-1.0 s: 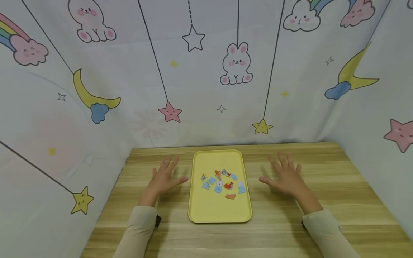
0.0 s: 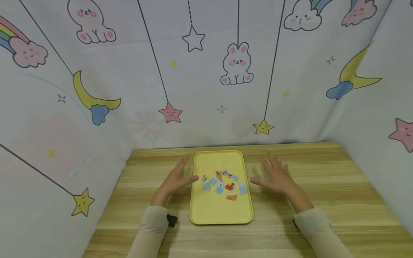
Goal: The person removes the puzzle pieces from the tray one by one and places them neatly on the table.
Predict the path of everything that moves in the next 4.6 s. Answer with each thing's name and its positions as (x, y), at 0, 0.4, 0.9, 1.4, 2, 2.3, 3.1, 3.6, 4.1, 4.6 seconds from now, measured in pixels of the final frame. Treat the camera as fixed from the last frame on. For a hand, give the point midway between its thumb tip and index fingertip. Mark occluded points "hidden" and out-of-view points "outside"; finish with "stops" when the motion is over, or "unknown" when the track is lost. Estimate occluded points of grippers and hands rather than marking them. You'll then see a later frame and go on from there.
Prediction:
left hand: (190, 165) (195, 166) (196, 169) (195, 173) unknown

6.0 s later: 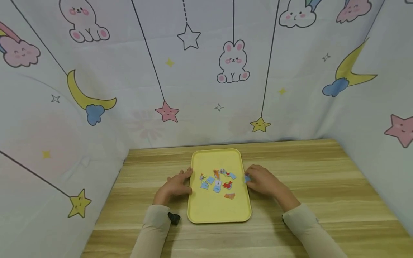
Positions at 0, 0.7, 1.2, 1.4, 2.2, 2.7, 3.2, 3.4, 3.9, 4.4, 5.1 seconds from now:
light blue and white puzzle piece: (248, 178) (253, 178) (259, 179) (261, 179) (266, 180) (270, 180) stops
right hand: (242, 178) (248, 178) (252, 179) (254, 180) (259, 181) (263, 180) (261, 178) (257, 177) (243, 179) (234, 181) (228, 186)

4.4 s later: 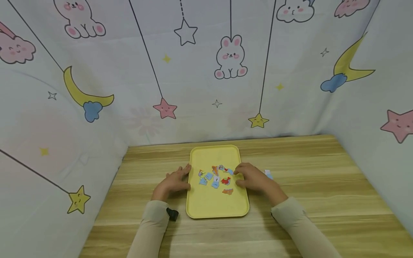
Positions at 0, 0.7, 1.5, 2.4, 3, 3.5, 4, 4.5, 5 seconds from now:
red patterned puzzle piece: (226, 181) (226, 181) (226, 182) (225, 181) (224, 181) (224, 181) (226, 179) (230, 176) (233, 175)
right hand: (232, 177) (226, 181) (226, 182) (222, 181) (220, 184) (220, 183) (222, 181) (226, 179) (229, 177)

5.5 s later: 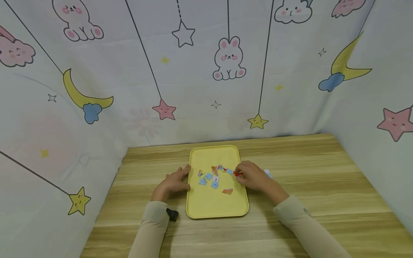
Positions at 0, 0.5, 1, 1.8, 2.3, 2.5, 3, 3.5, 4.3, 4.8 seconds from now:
red patterned puzzle piece: (237, 173) (244, 172) (250, 170) (262, 169) (269, 169) (273, 169) (278, 171) (279, 173) (279, 173) hidden
right hand: (233, 175) (239, 174) (245, 172) (256, 171) (263, 171) (266, 171) (271, 173) (272, 174) (271, 173) (266, 170)

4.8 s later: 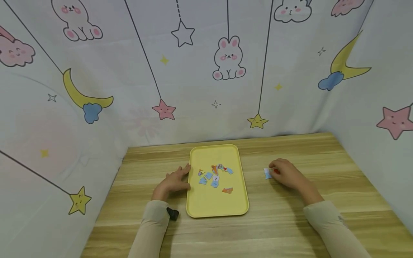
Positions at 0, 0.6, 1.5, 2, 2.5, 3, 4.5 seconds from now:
right hand: (265, 169) (256, 169) (245, 169) (239, 169) (233, 171) (228, 172) (210, 180)

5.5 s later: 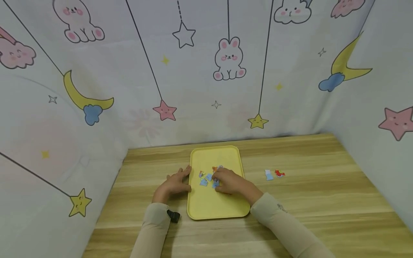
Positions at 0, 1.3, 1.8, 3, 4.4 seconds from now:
blue and white puzzle piece with dark mark: (216, 183) (220, 181) (224, 180) (231, 177) (250, 173)
right hand: (210, 184) (214, 180) (218, 178) (225, 176) (244, 171)

